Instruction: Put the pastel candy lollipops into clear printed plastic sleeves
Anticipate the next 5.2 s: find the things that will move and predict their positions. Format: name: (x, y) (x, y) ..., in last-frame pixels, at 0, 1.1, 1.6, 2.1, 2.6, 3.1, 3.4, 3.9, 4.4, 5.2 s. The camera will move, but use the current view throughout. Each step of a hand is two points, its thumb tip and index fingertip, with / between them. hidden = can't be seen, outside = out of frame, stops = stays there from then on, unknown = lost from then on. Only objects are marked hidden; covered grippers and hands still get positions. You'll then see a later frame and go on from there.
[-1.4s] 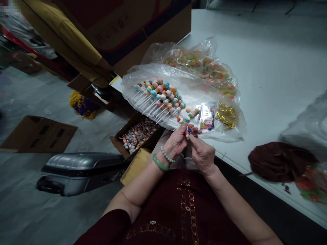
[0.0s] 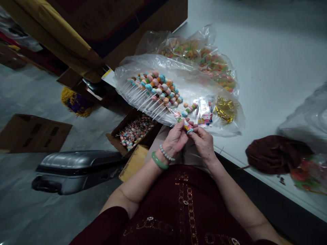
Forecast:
pastel candy lollipop: (188, 127) (183, 119) (185, 121) (179, 124) (179, 126) (178, 121) (175, 117) (179, 119) (173, 122) (178, 111)
clear printed plastic sleeve: (184, 123) (182, 118) (184, 119) (178, 122) (178, 125) (178, 121) (175, 117) (179, 119) (173, 122) (178, 110)
left hand: (186, 118)/(189, 119) (188, 125)/(186, 133) (193, 131)/(191, 134) (189, 123)/(190, 130) (188, 125)/(189, 131) (184, 126)/(184, 130) (182, 125)/(180, 130) (189, 131)/(186, 137) (183, 122)/(187, 127) (184, 124)/(184, 130)
right hand: (189, 132)/(189, 133) (188, 137)/(190, 136) (193, 133)/(195, 123) (190, 138)/(185, 135) (188, 132)/(187, 134) (187, 136)/(187, 136) (182, 139)/(183, 140) (188, 135)/(185, 130) (186, 138)/(180, 132) (186, 130)/(187, 132)

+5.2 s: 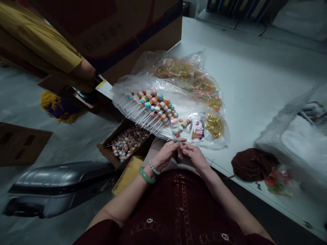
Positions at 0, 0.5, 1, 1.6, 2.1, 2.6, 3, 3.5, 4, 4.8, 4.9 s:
pastel candy lollipop: (176, 131) (183, 132) (178, 127) (181, 127) (185, 129) (188, 128) (183, 125) (187, 129) (192, 130) (192, 132) (196, 139)
clear printed plastic sleeve: (176, 129) (184, 131) (179, 126) (182, 125) (186, 128) (189, 127) (184, 123) (188, 127) (193, 129) (193, 131) (197, 137)
gold twist tie: hidden hidden hidden hidden (210, 128) (200, 129) (188, 138) (184, 140) (186, 138) (187, 140) (189, 147)
left hand: (181, 143)/(181, 148) (179, 143)/(179, 145) (174, 136)/(173, 142) (179, 136)/(178, 141) (183, 137)/(182, 142) (189, 136)/(189, 141) (185, 134)/(181, 138) (185, 136)/(183, 142) (190, 138)/(186, 143) (191, 137)/(185, 144) (191, 143)/(189, 149)
right hand: (183, 148)/(183, 149) (181, 132)/(181, 131) (211, 129)/(207, 129) (210, 127)/(208, 128) (211, 130)/(212, 130) (201, 131)/(201, 130) (189, 139)/(187, 143) (186, 143)/(187, 145) (187, 139)/(184, 136) (189, 140)/(193, 137) (190, 147)/(189, 136)

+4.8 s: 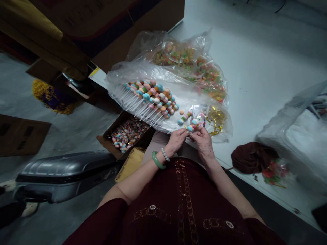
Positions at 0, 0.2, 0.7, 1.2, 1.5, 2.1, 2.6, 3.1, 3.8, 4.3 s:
pastel candy lollipop: (194, 126) (197, 133) (196, 171) (193, 121) (177, 130) (182, 143) (180, 154) (131, 142) hidden hidden
clear printed plastic sleeve: (195, 125) (198, 131) (198, 173) (194, 120) (177, 128) (181, 144) (180, 154) (131, 142) hidden hidden
gold twist tie: (188, 134) (190, 141) (182, 160) (186, 126) (182, 139) hidden hidden hidden hidden hidden
pastel candy lollipop: (184, 118) (184, 118) (184, 118) (184, 118) (184, 118) (184, 118) (184, 118) (184, 118) (184, 118) (192, 125)
left hand: (192, 131)/(186, 138) (191, 138)/(189, 143) (184, 162)/(176, 161) (188, 128)/(189, 129) (180, 137)/(189, 144) (173, 142)/(179, 131) (180, 160)/(181, 156) (132, 147)/(130, 143) (172, 133)/(173, 136) (195, 148)/(189, 149)
right hand: (189, 134)/(194, 131) (190, 141)/(189, 130) (184, 163)/(180, 162) (186, 127)/(190, 133) (184, 142)/(184, 143) (189, 136)/(186, 134) (187, 154)/(186, 157) (187, 143)/(184, 144) (180, 134)/(179, 138) (188, 138)/(188, 138)

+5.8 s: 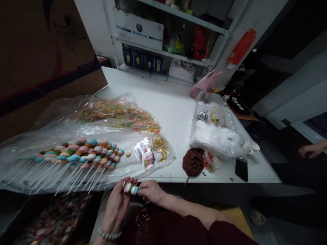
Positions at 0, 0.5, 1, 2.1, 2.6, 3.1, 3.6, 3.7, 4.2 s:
pastel candy lollipop: (131, 189) (148, 171) (153, 170) (140, 177) (140, 178) (135, 181) (138, 178) (144, 172) (168, 160)
left hand: (126, 178)/(129, 177) (135, 162)/(134, 159) (130, 155)/(130, 153) (131, 169)/(131, 169) (130, 172)/(132, 169) (128, 172)/(130, 171) (136, 164)/(137, 164) (136, 162)/(139, 162) (154, 157)/(153, 162)
right hand: (138, 193)/(139, 196) (152, 176)/(152, 179) (157, 177)/(157, 180) (148, 183)/(150, 186) (148, 184)/(149, 187) (142, 187)/(144, 190) (142, 185)/(144, 188) (148, 179)/(149, 182) (170, 168)/(171, 171)

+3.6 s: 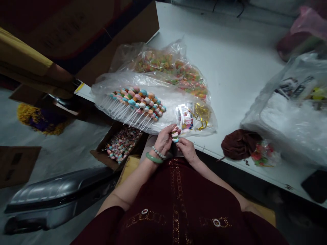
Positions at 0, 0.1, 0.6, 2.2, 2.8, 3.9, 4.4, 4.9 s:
pastel candy lollipop: (175, 136) (181, 133) (209, 132) (228, 138) (230, 136) (200, 122) (202, 126) (215, 124)
left hand: (177, 123)/(177, 124) (178, 122)/(179, 123) (195, 123)/(193, 128) (225, 146)/(223, 145) (216, 148)/(215, 148) (189, 143)/(188, 144) (191, 132)/(190, 133) (198, 124)/(201, 122)
right hand: (178, 143)/(179, 146) (184, 141)/(185, 144) (210, 140)/(210, 144) (226, 145)/(224, 141) (226, 145)/(229, 149) (200, 132)/(202, 134) (201, 134)/(203, 138) (210, 133)/(210, 135)

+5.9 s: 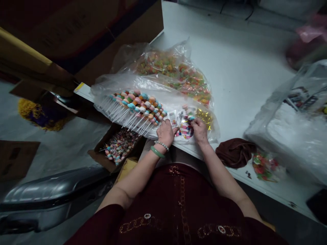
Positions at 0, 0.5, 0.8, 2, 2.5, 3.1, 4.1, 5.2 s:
pastel candy lollipop: (191, 119) (182, 119) (185, 117) (188, 126) (195, 132) (185, 140) (186, 140) (189, 139)
clear printed plastic sleeve: (173, 122) (168, 127) (166, 141) (180, 137) (169, 131) stops
left hand: (178, 127)/(170, 123) (170, 127)/(166, 130) (171, 138)/(169, 131) (182, 136)/(183, 134) (165, 126)/(167, 127) (163, 126)/(167, 124) (167, 127)/(167, 127) (166, 127)/(167, 127)

